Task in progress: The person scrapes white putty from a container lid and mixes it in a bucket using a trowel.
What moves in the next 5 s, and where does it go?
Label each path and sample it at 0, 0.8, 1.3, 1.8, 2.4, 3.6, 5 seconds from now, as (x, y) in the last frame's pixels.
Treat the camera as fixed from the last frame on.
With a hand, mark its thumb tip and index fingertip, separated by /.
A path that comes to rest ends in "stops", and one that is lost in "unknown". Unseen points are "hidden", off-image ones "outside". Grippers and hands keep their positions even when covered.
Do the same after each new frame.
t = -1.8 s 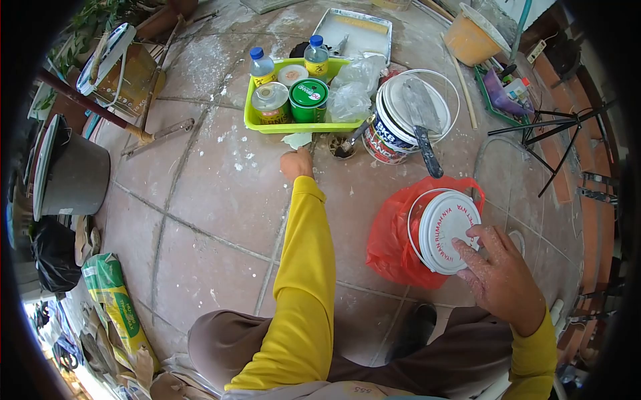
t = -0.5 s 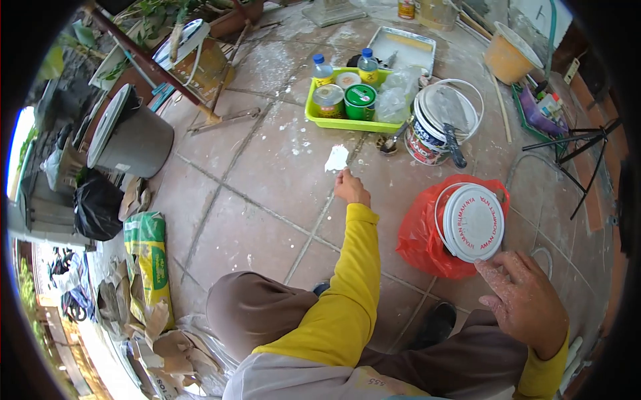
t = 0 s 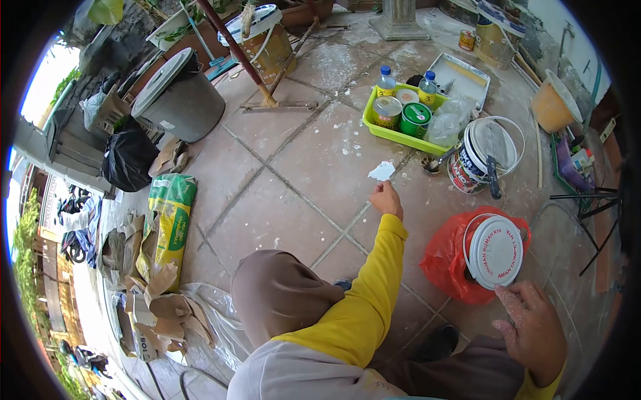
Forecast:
white flake of dried putty: (382, 171) (352, 160) (105, 137) hidden hidden hidden hidden
left hand: (387, 179)/(387, 182) (339, 162)/(336, 160) (147, 166)/(146, 172) (343, 167)/(340, 161) (398, 235)/(401, 224) (496, 188)/(506, 181) (479, 213)/(471, 207)
right hand: (499, 328)/(503, 289) (482, 311)/(477, 277) (471, 289)/(465, 257) (484, 290)/(479, 260) (493, 326)/(495, 308) (538, 291)/(540, 269) (535, 298)/(536, 285)

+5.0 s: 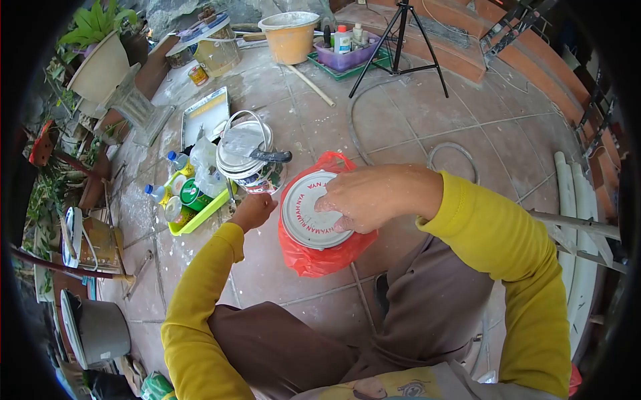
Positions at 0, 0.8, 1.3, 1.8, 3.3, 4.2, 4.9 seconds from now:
left hand: (277, 205)/(270, 207) (284, 213)/(281, 206) (284, 219)/(283, 221) (257, 200)/(259, 195) (249, 248)/(248, 245) (244, 245)/(247, 242) (247, 245)/(246, 240)
right hand: (348, 224)/(339, 213) (348, 232)/(340, 222) (343, 233)/(328, 222) (341, 234)/(320, 216) (321, 241)/(302, 225) (320, 259)/(295, 243) (316, 178)/(293, 123)

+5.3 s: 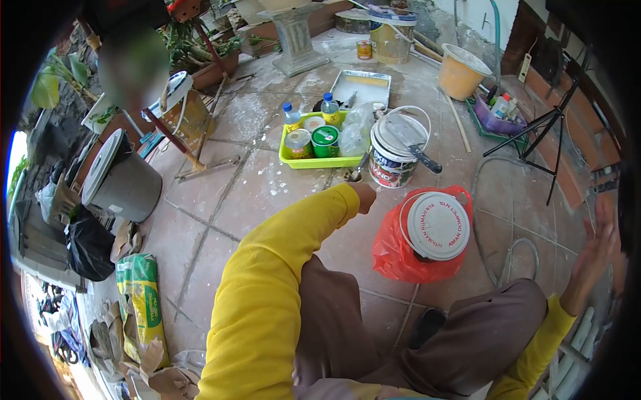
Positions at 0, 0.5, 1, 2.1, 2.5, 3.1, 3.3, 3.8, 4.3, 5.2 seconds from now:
left hand: (362, 208)/(361, 205) (363, 207)/(364, 205) (368, 206)/(369, 202) (351, 219)/(348, 214) (322, 259)/(321, 256) (565, 229)/(552, 234) (557, 215)/(549, 221) (603, 205)/(600, 202) unknown

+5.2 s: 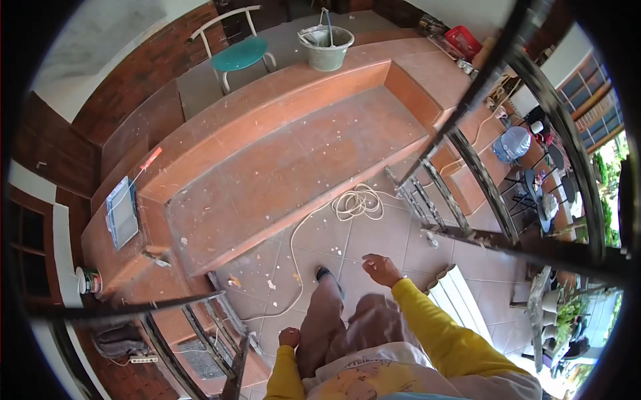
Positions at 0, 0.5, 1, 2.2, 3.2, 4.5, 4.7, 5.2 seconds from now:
grey cement-stained bucket with tools: (327, 48) (327, 48) (321, 46) (304, 224) (358, 287) outside outside outside
trowel with wooden handle: hidden (309, 41) (309, 41) (286, 237) (347, 341) outside outside outside
left hand: (296, 331)/(297, 332) (287, 308)/(286, 302) (304, 301)/(306, 299) (284, 253)/(277, 243) (351, 371)/(350, 365) outside outside outside
right hand: (365, 265)/(364, 260) (333, 92)/(335, 87) (316, 23)/(326, 24) (307, 205)/(321, 215) (361, 309)/(372, 308) outside outside outside

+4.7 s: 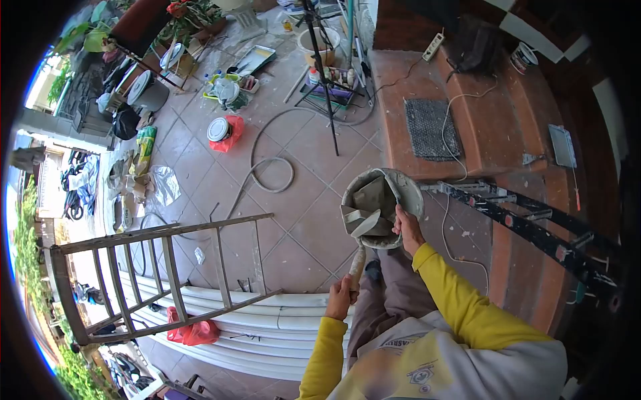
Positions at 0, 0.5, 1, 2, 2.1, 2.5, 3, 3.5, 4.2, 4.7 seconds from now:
grey cement-stained bucket with tools: (382, 207) (323, 156) (263, 98) (244, 34) (241, 31) (226, 30) (224, 49) stops
trowel with wooden handle: (361, 243) (300, 181) (245, 115) (225, 36) (225, 34) (216, 31) (213, 43) (230, 48) (252, 53) (253, 51)
left hand: (348, 274)/(358, 284) (295, 205)/(306, 216) (237, 130)/(247, 140) (219, 40)/(224, 44) (219, 38)/(224, 42) (213, 34)/(218, 37) (215, 44)/(220, 45) (232, 47)/(234, 50) (252, 53)/(254, 55) (251, 62)/(252, 65)
right hand: (398, 203)/(399, 219) (314, 136)/(319, 152) (252, 66)/(256, 76) (232, 13)/(233, 17) (230, 12)/(230, 16) (217, 14)/(218, 17) (223, 32)/(222, 38) (232, 44)/(234, 48) (253, 54)/(258, 53) (257, 50)/(260, 48)

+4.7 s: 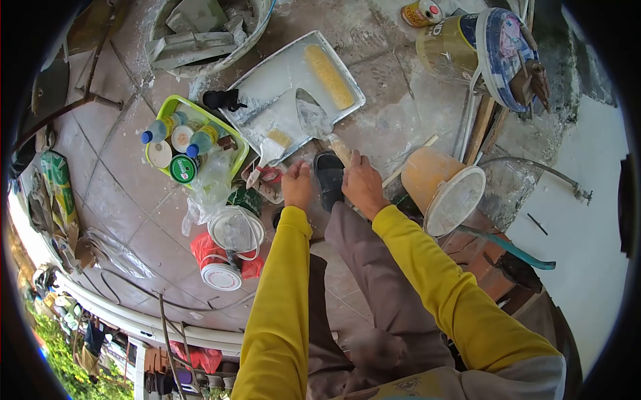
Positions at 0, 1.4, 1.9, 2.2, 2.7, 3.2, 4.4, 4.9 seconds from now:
trowel with wooden handle: (327, 134) (353, 138) (335, 155) (328, 165) (326, 149) (345, 131) (338, 118) (336, 124)
left hand: (303, 164)/(301, 160) (331, 218)/(337, 218) (317, 292)/(321, 285) (302, 316)/(302, 307) (303, 336)/(302, 330) (309, 331)/(307, 327) (304, 327)/(303, 324) (304, 326)/(303, 323)
right hand: (345, 169)/(355, 155) (367, 161)/(361, 169) (351, 181)/(356, 184) (341, 194)/(355, 187) (336, 171)/(343, 159) (354, 160)/(362, 148) (351, 143)/(358, 128) (338, 154)/(348, 135)

